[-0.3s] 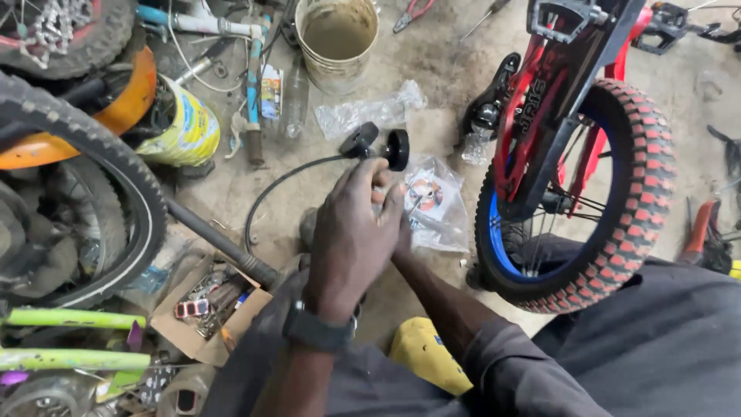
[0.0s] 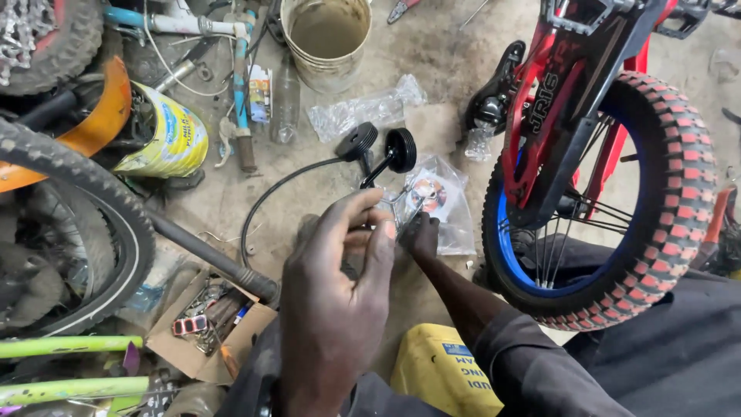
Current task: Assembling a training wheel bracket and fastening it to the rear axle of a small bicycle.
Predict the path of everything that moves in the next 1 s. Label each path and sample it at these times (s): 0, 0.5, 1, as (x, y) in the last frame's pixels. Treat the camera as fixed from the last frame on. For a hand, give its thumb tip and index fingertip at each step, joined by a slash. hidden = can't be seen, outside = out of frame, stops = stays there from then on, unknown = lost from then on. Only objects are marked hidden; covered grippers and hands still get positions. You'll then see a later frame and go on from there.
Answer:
small metal wrench: (416, 208) (418, 202) (518, 314)
left hand: (390, 236)/(376, 197) (370, 223)/(361, 189) (410, 196)/(405, 178)
right hand: (410, 231)/(420, 214) (415, 226)/(422, 223) (429, 197)/(423, 197)

